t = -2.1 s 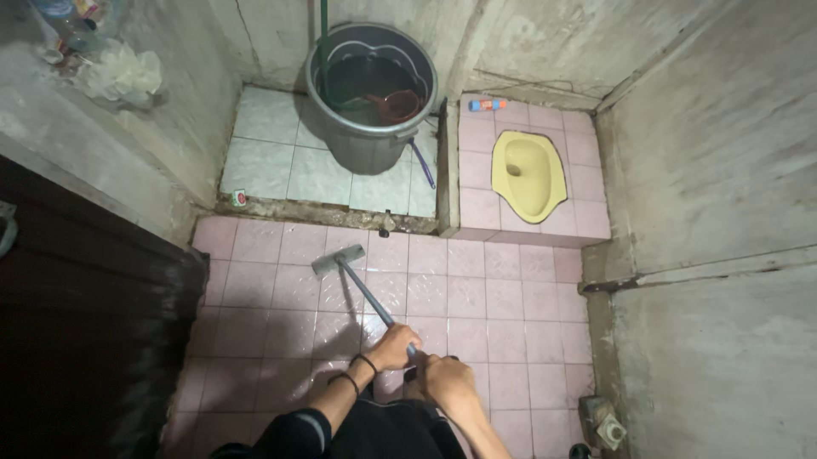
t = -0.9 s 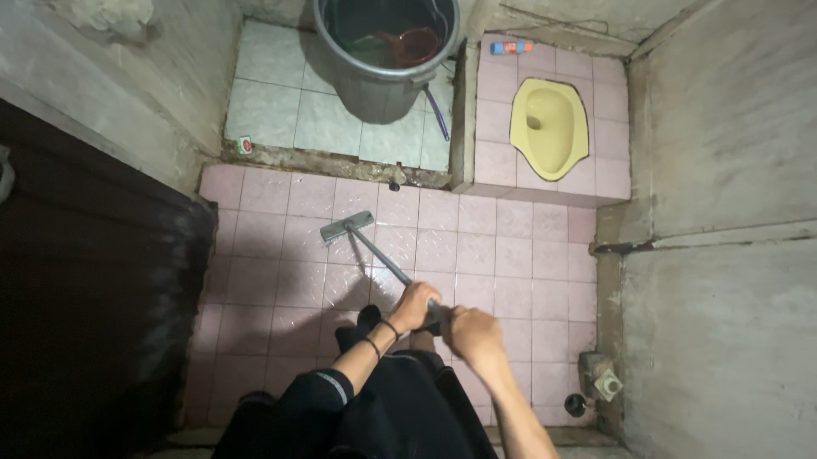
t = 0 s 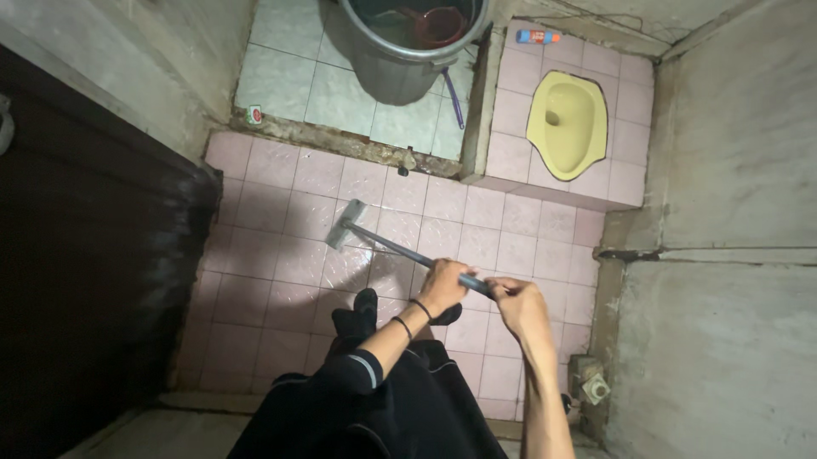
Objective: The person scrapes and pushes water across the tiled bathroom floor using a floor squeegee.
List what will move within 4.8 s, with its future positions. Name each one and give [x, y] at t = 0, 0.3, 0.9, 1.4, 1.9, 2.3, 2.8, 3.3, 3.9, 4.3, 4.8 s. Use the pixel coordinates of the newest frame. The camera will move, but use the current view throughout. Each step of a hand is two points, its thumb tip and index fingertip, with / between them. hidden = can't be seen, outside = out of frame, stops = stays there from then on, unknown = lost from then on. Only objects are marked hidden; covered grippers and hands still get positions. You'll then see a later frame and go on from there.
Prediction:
gray long-handled floor squeegee: [400, 250] [373, 238] [454, 244] [471, 243] [435, 234] [459, 230] [387, 219] [458, 235] [415, 208] [415, 204] [457, 229]
left hand: [471, 277]/[474, 275] [460, 256]/[447, 265] [545, 277]/[536, 275] [550, 257]/[546, 259] [523, 240]/[507, 246] [546, 238]/[525, 248] [455, 234]/[452, 236] [537, 245]/[524, 251] [475, 220]/[468, 223] [485, 219]/[474, 221] [521, 236]/[513, 238]
right hand: [496, 285]/[492, 282] [478, 266]/[473, 264] [582, 277]/[575, 274] [587, 262]/[578, 266] [548, 251]/[544, 252] [572, 250]/[565, 246] [486, 237]/[485, 242] [565, 255]/[560, 243] [502, 222]/[499, 217] [510, 219]/[505, 217] [550, 244]/[546, 240]

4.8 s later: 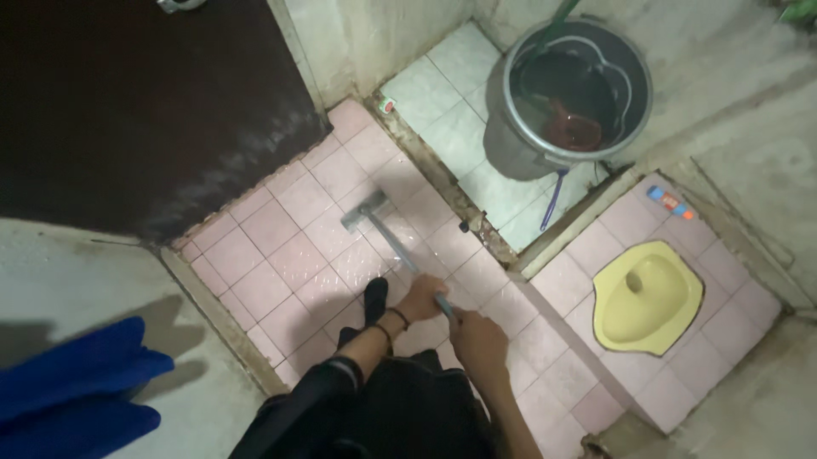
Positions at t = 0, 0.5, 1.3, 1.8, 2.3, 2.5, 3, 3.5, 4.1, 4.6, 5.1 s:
gray long-handled floor squeegee: [398, 250] [391, 295] [386, 307] [398, 339] [396, 338] [399, 345] [399, 347] [384, 325] [379, 323] [394, 334] [404, 341]
left hand: [447, 305]/[439, 301] [436, 339]/[434, 337] [445, 355]/[434, 353] [459, 384]/[450, 382] [457, 386]/[448, 379] [461, 387]/[452, 385] [458, 400]/[450, 395] [451, 373]/[438, 369] [446, 374]/[433, 370] [462, 389]/[446, 377] [469, 397]/[457, 391]
right hand: [451, 314]/[453, 312] [442, 360]/[444, 362] [443, 374]/[455, 375] [460, 413]/[466, 404] [459, 409]/[460, 400] [462, 418]/[473, 414] [465, 427]/[462, 416] [454, 397]/[462, 392] [445, 392]/[452, 383] [444, 411]/[444, 397] [460, 422]/[479, 446]

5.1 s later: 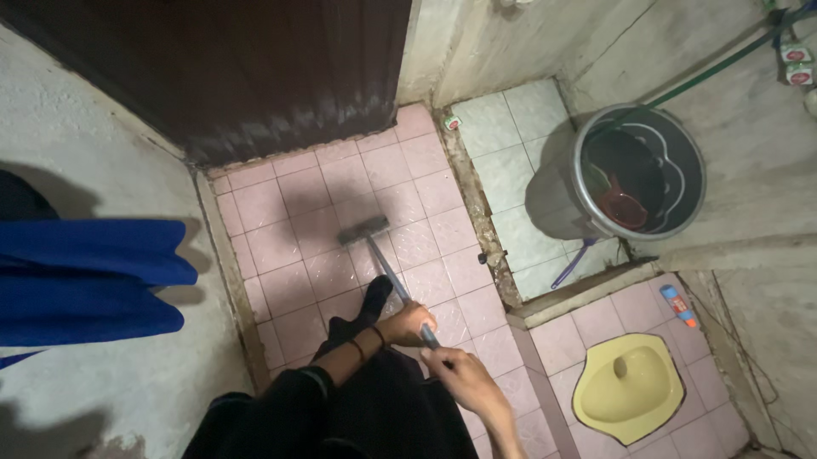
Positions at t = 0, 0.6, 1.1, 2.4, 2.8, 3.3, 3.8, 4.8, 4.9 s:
gray long-handled floor squeegee: [389, 273] [389, 272] [378, 257] [387, 222] [403, 238] [395, 209] [401, 175] [428, 175] [428, 166]
left hand: [433, 344]/[423, 336] [436, 338]/[423, 330] [426, 321]/[415, 315] [423, 293]/[416, 288] [444, 307]/[433, 304] [430, 290]/[419, 285] [427, 257]/[420, 251] [439, 266]/[434, 258] [436, 256]/[429, 248]
right hand: [426, 354]/[436, 381] [437, 326]/[443, 367] [424, 315]/[432, 356] [426, 287]/[429, 322] [443, 296]/[447, 340] [433, 268]/[426, 314] [434, 245]/[422, 279] [447, 256]/[439, 297] [444, 249]/[434, 287]

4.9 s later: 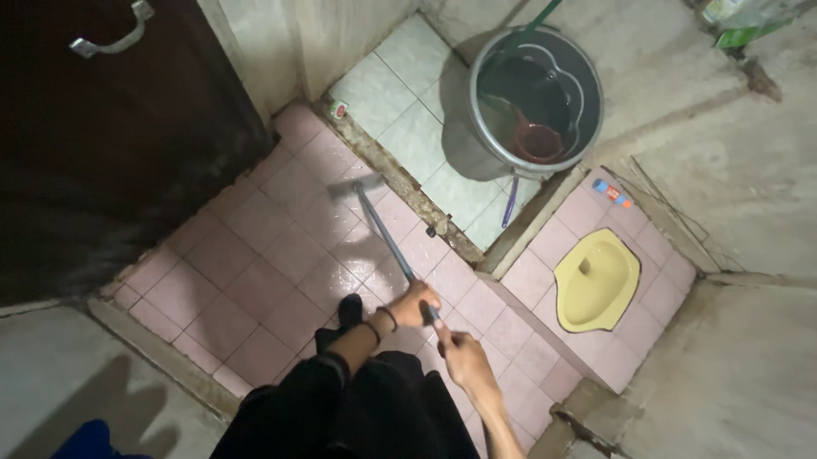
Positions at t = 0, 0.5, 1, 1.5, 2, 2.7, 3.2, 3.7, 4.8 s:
gray long-handled floor squeegee: [388, 240] [383, 252] [381, 218] [364, 237] [368, 254] [379, 251] [409, 215] [412, 214] [405, 216]
left hand: [435, 316]/[425, 312] [422, 336]/[419, 332] [402, 295]/[399, 290] [372, 319]/[377, 313] [368, 335]/[371, 329] [368, 327]/[370, 322] [380, 287]/[385, 279] [377, 285]/[380, 283] [374, 302]/[372, 290]
right hand: [439, 322]/[447, 360] [423, 347]/[430, 379] [398, 297]/[403, 327] [370, 315]/[381, 340] [369, 336]/[371, 370] [369, 336]/[361, 363] [386, 273]/[374, 296] [385, 265]/[369, 293] [393, 279]/[366, 316]

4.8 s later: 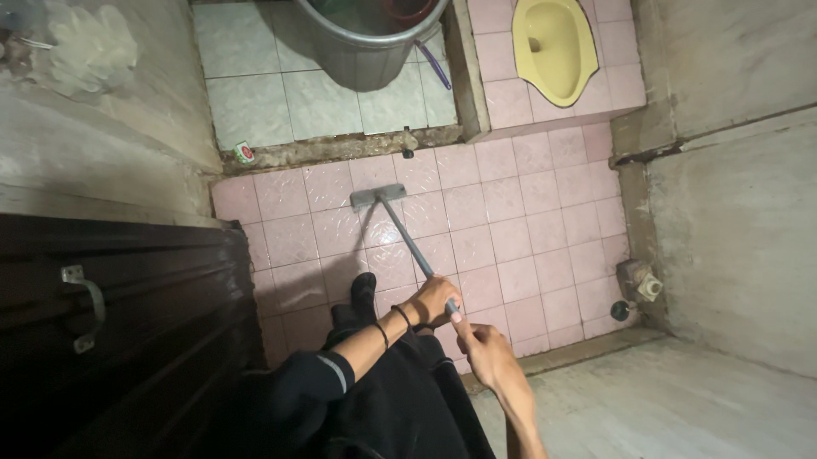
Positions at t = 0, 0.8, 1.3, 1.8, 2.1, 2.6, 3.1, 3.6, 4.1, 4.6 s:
gray long-handled floor squeegee: [407, 238] [407, 222] [409, 235] [410, 232] [408, 224] [409, 232] [405, 228] [403, 216] [397, 213] [407, 237]
left hand: [455, 313]/[445, 307] [438, 297]/[437, 293] [439, 308]/[440, 301] [445, 310]/[441, 304] [441, 301]/[436, 295] [449, 304]/[443, 300] [444, 307]/[438, 301] [439, 291]/[436, 288] [432, 291]/[429, 286] [452, 310]/[442, 302]
right hand: [456, 314]/[467, 354] [440, 303]/[443, 321] [445, 314]/[447, 335] [451, 315]/[458, 350] [443, 301]/[448, 334] [451, 304]/[460, 346] [450, 308]/[459, 349] [447, 294]/[454, 330] [439, 296]/[447, 329] [456, 303]/[472, 348]

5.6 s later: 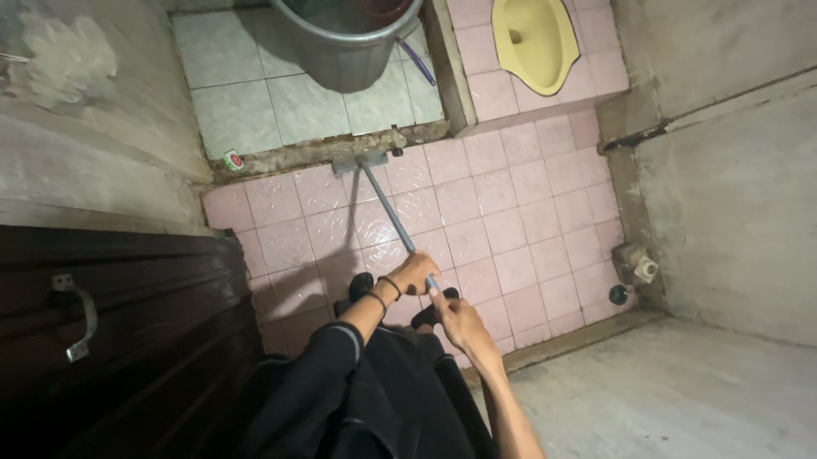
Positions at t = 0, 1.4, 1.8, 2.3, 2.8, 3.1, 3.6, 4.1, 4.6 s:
gray long-handled floor squeegee: [389, 212] [403, 224] [390, 210] [405, 225] [407, 226] [403, 213] [401, 223] [394, 221] [385, 208]
left hand: [430, 287]/[428, 282] [441, 294]/[440, 289] [427, 284]/[422, 281] [443, 289]/[438, 284] [448, 296]/[442, 289] [442, 280]/[439, 274] [445, 292]/[438, 288] [439, 288]/[434, 283] [420, 283]/[420, 279]
right hand: [435, 290]/[444, 322] [440, 300]/[450, 319] [419, 298]/[430, 321] [431, 299]/[443, 324] [443, 300]/[461, 331] [441, 286]/[456, 317] [441, 298]/[462, 334] [442, 289]/[455, 324] [422, 289]/[436, 318]

